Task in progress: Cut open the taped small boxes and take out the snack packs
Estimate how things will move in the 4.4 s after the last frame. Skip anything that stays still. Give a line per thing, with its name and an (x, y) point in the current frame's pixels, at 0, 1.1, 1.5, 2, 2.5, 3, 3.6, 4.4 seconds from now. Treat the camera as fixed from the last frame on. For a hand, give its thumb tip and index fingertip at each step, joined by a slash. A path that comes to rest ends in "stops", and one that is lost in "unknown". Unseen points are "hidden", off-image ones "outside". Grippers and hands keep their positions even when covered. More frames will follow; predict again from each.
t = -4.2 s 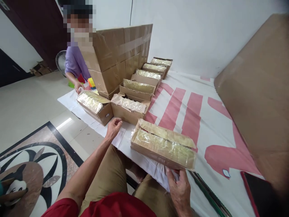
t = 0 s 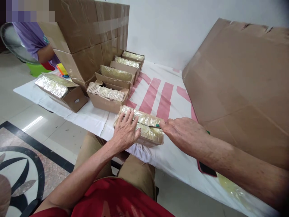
green utility knife: (157, 126) (169, 130) (194, 137) (174, 131) (166, 130) (174, 135) (183, 140) (175, 153)
left hand: (138, 127)/(138, 117) (138, 128)/(140, 118) (142, 130)/(144, 126) (142, 131)/(145, 128) (143, 132)/(147, 128) (142, 131)/(146, 127) (141, 131)/(141, 128) (138, 137)/(142, 140)
right hand: (175, 130)/(168, 132) (187, 131)/(179, 135) (198, 138)/(189, 133) (178, 133)/(178, 134) (183, 134)/(176, 136) unknown

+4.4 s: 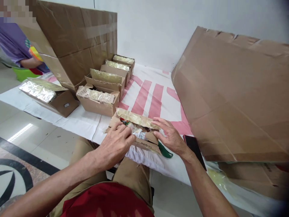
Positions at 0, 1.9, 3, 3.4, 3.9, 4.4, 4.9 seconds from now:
small taped cardboard box: (136, 131) (141, 121) stops
red and clear rice cracker pack: (137, 130) (180, 80) (140, 55) hidden (86, 119) (97, 108) (96, 108)
left hand: (127, 137)/(131, 140) (124, 117)/(119, 105) (68, 34)/(76, 4) unknown
right hand: (154, 130)/(149, 123) (192, 87)/(200, 89) (197, 52)/(176, 64) unknown

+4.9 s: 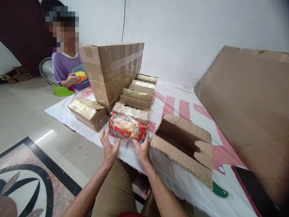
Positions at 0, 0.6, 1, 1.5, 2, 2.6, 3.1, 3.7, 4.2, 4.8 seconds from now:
small taped cardboard box: (182, 147) (182, 147) (182, 147) (182, 147) (182, 147) (172, 151) (172, 157) (131, 128) (125, 127) (124, 126)
red and clear rice cracker pack: (127, 127) (128, 125) (130, 117) (129, 114) (129, 110) stops
left hand: (118, 137)/(108, 128) (130, 135)/(117, 125) (132, 127)/(120, 117) (130, 124)/(120, 113) (151, 147)/(147, 129) (152, 156)/(146, 137) (145, 148)/(141, 145) (107, 126)/(107, 125) (116, 136)/(106, 131) (123, 138)/(109, 130)
right hand: (133, 138)/(145, 130) (133, 134)/(143, 126) (134, 126)/(144, 119) (133, 136)/(136, 129) outside/(186, 215) (209, 181)/(197, 163) (197, 177)/(195, 157) (143, 143)/(151, 128) (135, 142)/(140, 130) (145, 126)/(147, 120)

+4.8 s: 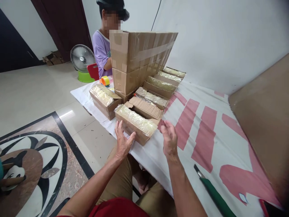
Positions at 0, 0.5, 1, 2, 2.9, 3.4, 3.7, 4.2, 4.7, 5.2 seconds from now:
small taped cardboard box: (137, 121) (135, 121) (136, 121) (136, 121) (136, 121) (136, 121) (136, 121) (136, 121) (140, 127) (136, 124)
small taped cardboard box: (105, 101) (105, 101) (105, 101) (96, 103) (195, 203) (188, 159) (190, 159) (187, 156) (189, 157) (189, 157)
green utility knife: (214, 193) (214, 193) (214, 193) (214, 193) (214, 193) (214, 193) (214, 193) (214, 193) (219, 199) (222, 200)
right hand: (160, 125)/(163, 119) (150, 127)/(150, 121) (147, 134)/(153, 117) (99, 127)/(107, 113) outside (194, 189)/(204, 182) (188, 177)/(195, 172) (186, 174)/(192, 172) (213, 197)/(213, 188) (217, 201)/(215, 192)

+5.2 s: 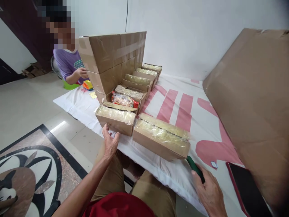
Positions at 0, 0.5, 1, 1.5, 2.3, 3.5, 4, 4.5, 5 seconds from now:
green utility knife: (195, 168) (193, 171) (206, 169) (196, 149) (192, 149) (197, 189) (195, 181) (205, 186) (223, 202)
scrap of clear tape: hidden hidden hidden hidden hidden (172, 149) (162, 151) (169, 171) (199, 209)
left hand: (117, 132)/(106, 123) (111, 120)/(101, 114) (125, 137)/(120, 125) (121, 136)/(111, 125) (140, 141)/(133, 125) (174, 152)/(169, 147) (168, 152)/(160, 158) (176, 172)/(166, 178) outside/(191, 216)
right hand: (193, 171)/(193, 164) (190, 172)/(193, 167) (207, 174)/(205, 170) (197, 151)/(191, 153) (196, 152)/(190, 151) (211, 195)/(193, 183) (205, 197)/(196, 178) (200, 179)/(200, 174) outside/(200, 208)

